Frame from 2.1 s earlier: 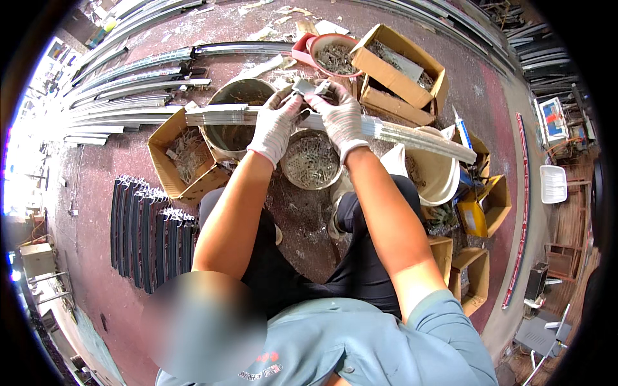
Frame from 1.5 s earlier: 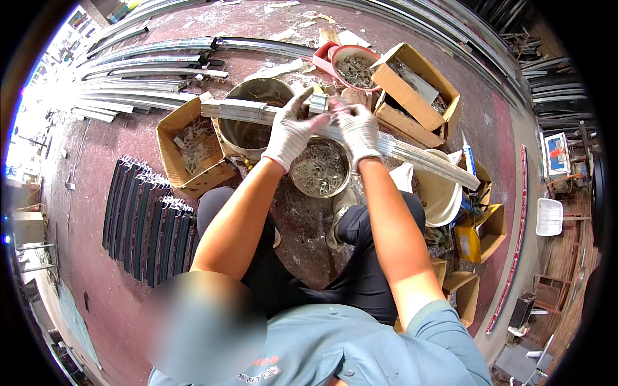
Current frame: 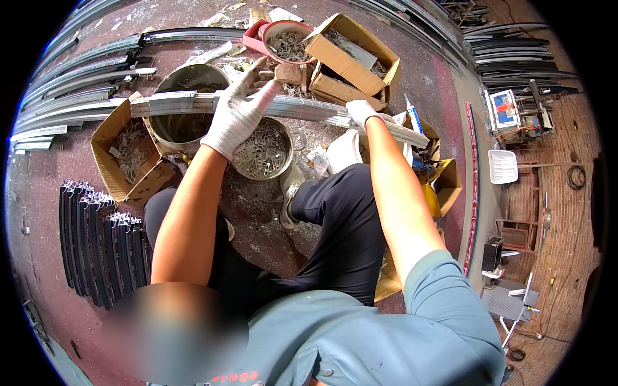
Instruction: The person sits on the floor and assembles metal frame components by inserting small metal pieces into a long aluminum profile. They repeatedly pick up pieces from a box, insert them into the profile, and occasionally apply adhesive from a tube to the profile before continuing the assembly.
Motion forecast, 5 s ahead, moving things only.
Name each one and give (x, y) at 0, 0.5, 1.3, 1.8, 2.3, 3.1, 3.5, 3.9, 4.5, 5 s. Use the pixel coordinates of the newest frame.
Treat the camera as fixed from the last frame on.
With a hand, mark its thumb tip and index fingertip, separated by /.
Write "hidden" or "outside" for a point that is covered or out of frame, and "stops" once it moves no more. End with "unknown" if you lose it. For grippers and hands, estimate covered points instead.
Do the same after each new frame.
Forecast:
small stack of aluminum clips: (341, 117) (353, 122) hidden hidden hidden hidden hidden hidden hidden hidden
left hand: (277, 84)/(268, 62) (273, 83)/(272, 77) (159, 226)/(144, 220) (194, 240)/(178, 222) (190, 243)/(175, 234) (160, 229)/(155, 228) (180, 234)/(173, 226) (197, 250)/(189, 247) (196, 237)/(189, 223) (227, 223)/(214, 220)
right hand: (346, 108)/(351, 111) (365, 97)/(366, 101) (369, 276)/(374, 272) (359, 267)/(370, 263) (371, 272)/(375, 272) (358, 257)/(360, 259) (362, 260)/(361, 259) (363, 247)/(363, 242) (366, 217)/(367, 209) (381, 204)/(385, 193)

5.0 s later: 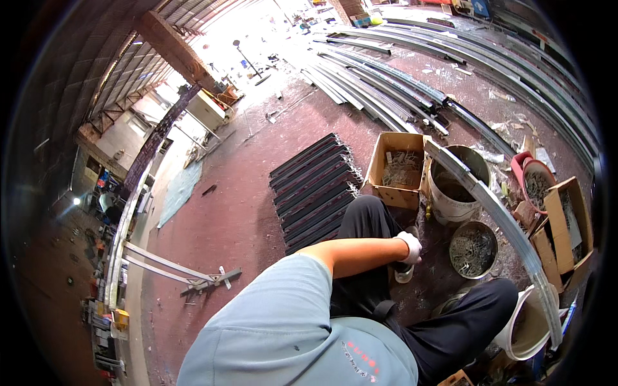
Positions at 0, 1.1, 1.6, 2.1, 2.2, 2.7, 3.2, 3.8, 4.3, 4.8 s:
small stack of aluminum clips: hidden (509, 209) (513, 195) (499, 196) (496, 199) (490, 199) (492, 204) (541, 282) (537, 279) hidden
left hand: (419, 262)/(413, 253) (496, 213)/(494, 204) (491, 190)/(488, 188) (486, 179)/(493, 191) (489, 181)/(496, 192) (491, 184)/(495, 192) (488, 197)/(493, 206) (504, 215)/(501, 210) (499, 200)/(493, 193) (491, 182)/(491, 183)
right hand: (493, 363)/(503, 358) (513, 217)/(515, 214) (509, 203)/(514, 203) (490, 210)/(497, 201) (493, 211)/(499, 201) (490, 218)/(496, 200) (490, 214)/(504, 202) (541, 277)/(544, 283) (545, 285)/(547, 278) (538, 319)/(545, 314)

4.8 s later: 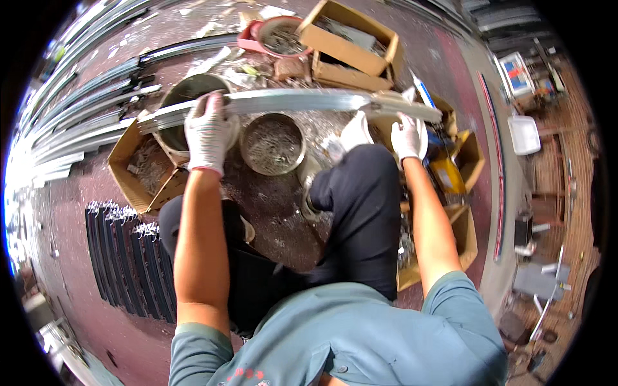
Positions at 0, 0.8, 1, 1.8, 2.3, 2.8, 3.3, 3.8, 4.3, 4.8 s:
handful of aluminum clips: hidden hidden hidden hidden (423, 242) (450, 205) (349, 183) (255, 159) hidden hidden
left hand: (219, 95)/(221, 94) (226, 175)/(224, 170) (213, 191)/(216, 182) (223, 199)/(221, 202) (282, 177)/(280, 174) (385, 183)/(378, 162) (337, 146)/(353, 143) (246, 134)/(257, 123) (262, 125)/(263, 116) (277, 111)/(274, 103)
right hand: (396, 123)/(398, 113) (391, 269)/(395, 262) (384, 266)/(393, 258) (389, 263)/(393, 253) (429, 242)/(432, 237) (456, 210)/(456, 198) (361, 197)/(352, 163) (364, 181)/(368, 170) (339, 180)/(338, 169) (360, 172)/(356, 169)

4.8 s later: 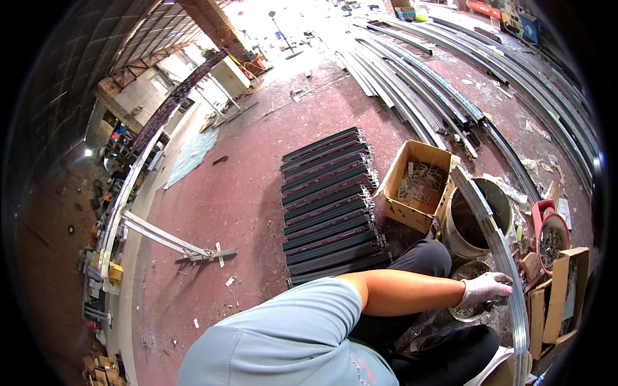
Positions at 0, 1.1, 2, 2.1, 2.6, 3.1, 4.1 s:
left hand: (510, 290)/(513, 281) (509, 278)/(512, 273) (510, 269)/(516, 270) (515, 277)/(518, 278) (516, 270)/(518, 265) (501, 239)/(505, 244) (477, 222)/(493, 235)
right hand: (463, 371)/(464, 367) (527, 352)/(529, 348) (538, 338)/(549, 330) (548, 328)/(557, 317) (282, 290)/(254, 264) (389, 228)/(373, 196) (505, 248)/(513, 236)

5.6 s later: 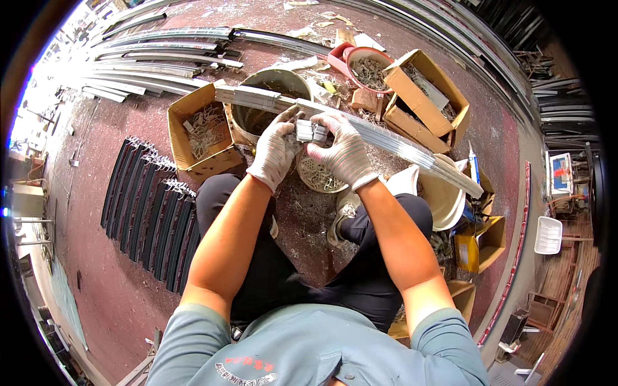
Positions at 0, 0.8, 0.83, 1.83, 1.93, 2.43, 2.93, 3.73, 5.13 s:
handful of aluminum clips: (310, 132) (305, 127) (305, 127) (308, 136) (305, 140) (310, 136) (312, 131) (315, 124) (314, 120)
left hand: (291, 122)/(298, 106) (303, 124)/(301, 111) (303, 123)/(301, 112) (296, 119)/(309, 115) (298, 119)/(311, 115) (300, 117)/(313, 116) (301, 125)/(305, 121) (310, 123)/(297, 111) (316, 129)/(300, 102)
right hand: (311, 148)/(316, 119) (312, 143)/(314, 125) (313, 142)/(316, 126) (318, 147)/(311, 125) (316, 150)/(307, 127) (326, 140)/(311, 119) (314, 137)/(315, 110) (322, 136)/(328, 104) (328, 141)/(332, 97)

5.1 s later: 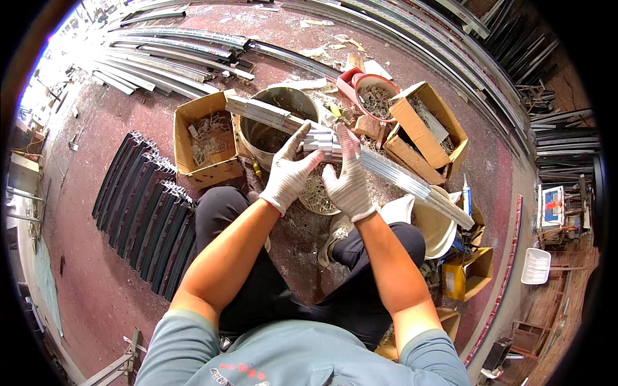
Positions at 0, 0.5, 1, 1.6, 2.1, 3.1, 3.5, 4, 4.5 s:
handful of aluminum clips: (322, 144) (321, 151) (310, 150) (322, 154) (330, 153) (431, 194) (433, 196) hidden hidden
left hand: (322, 153)/(309, 124) (328, 168)/(312, 120) (309, 150)/(312, 130) (322, 183)/(313, 132) (327, 187)/(318, 133) (334, 200)/(341, 155) (335, 201)/(347, 161) (335, 205)/(347, 168) (334, 207)/(346, 171)
right hand: (333, 166)/(342, 125) (331, 166)/(340, 130) (301, 163)/(321, 145) (316, 164)/(334, 149) (320, 163)/(338, 146) (432, 189)/(442, 193) (439, 198)/(438, 192) (435, 198)/(436, 189) (436, 195)/(434, 189)

